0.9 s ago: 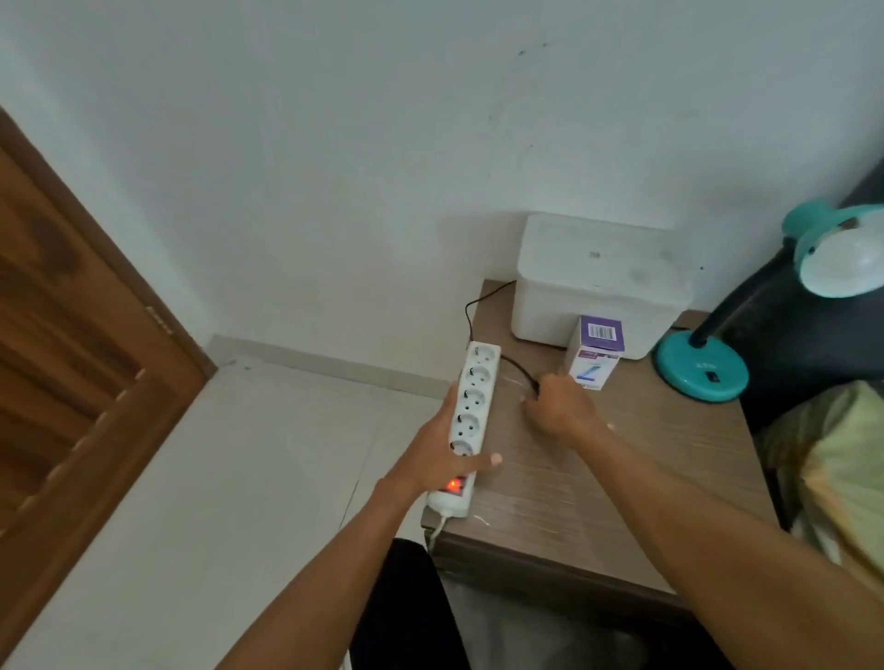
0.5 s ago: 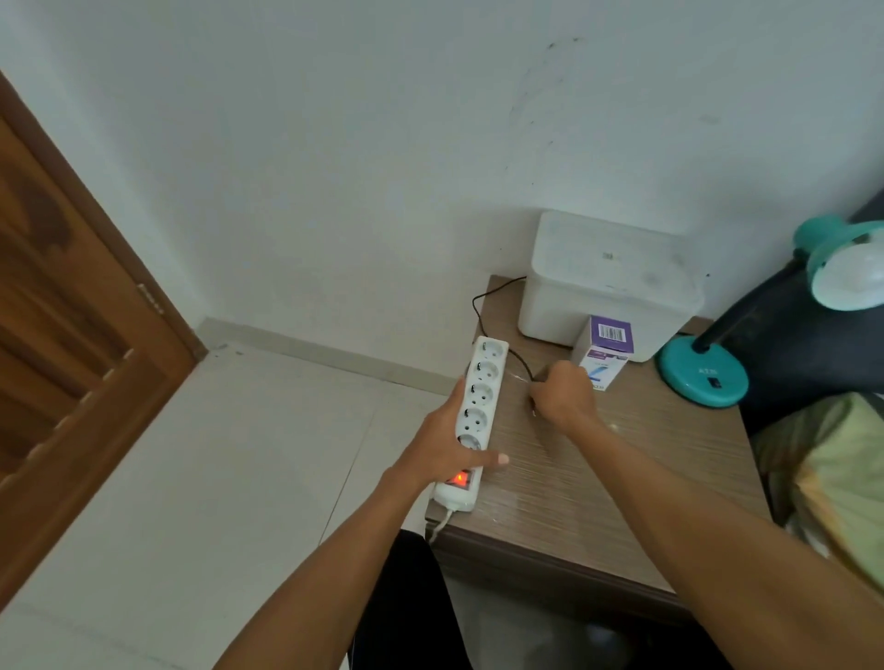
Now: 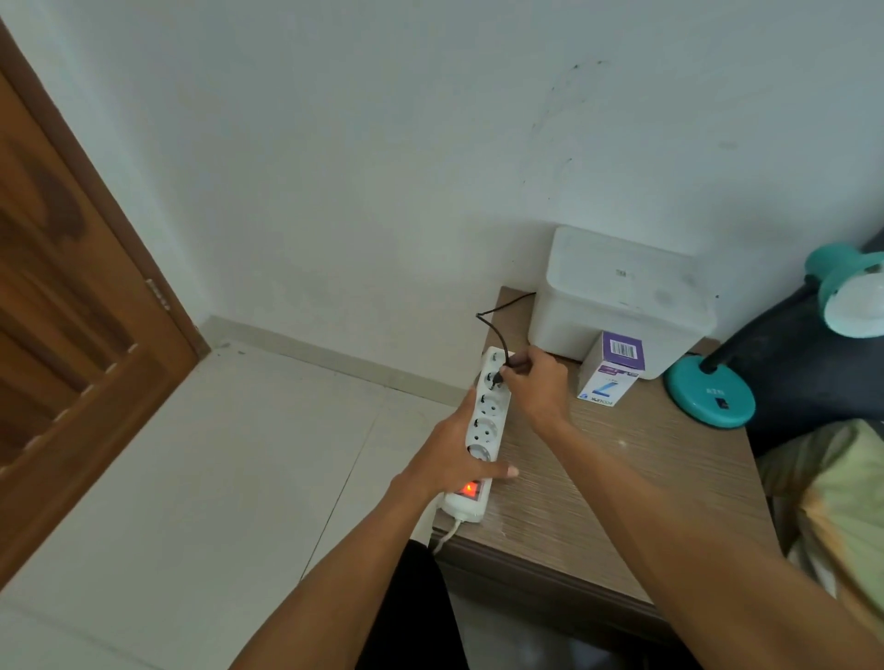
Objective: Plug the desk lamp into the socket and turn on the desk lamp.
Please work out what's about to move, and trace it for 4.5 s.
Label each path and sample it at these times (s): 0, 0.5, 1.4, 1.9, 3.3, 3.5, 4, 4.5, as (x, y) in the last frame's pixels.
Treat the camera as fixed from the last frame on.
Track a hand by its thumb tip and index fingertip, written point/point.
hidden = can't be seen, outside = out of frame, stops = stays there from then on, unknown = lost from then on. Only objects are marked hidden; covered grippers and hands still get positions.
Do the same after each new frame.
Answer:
black lamp plug: (508, 370) (502, 378) (490, 381) stops
left hand: (522, 473)/(493, 386) (521, 471)/(491, 387) (562, 458)/(563, 391) (705, 443)/(695, 403) (697, 414)/(689, 383) (696, 414)/(688, 383) (698, 416)/(690, 385) (691, 468)/(690, 418)
right hand: (506, 370)/(508, 365) (498, 379)/(502, 379) (597, 454)/(593, 443) (726, 447)/(738, 421) (722, 425)/(727, 402) (721, 425)/(727, 401) (722, 424)/(730, 403) (721, 435)/(744, 393)

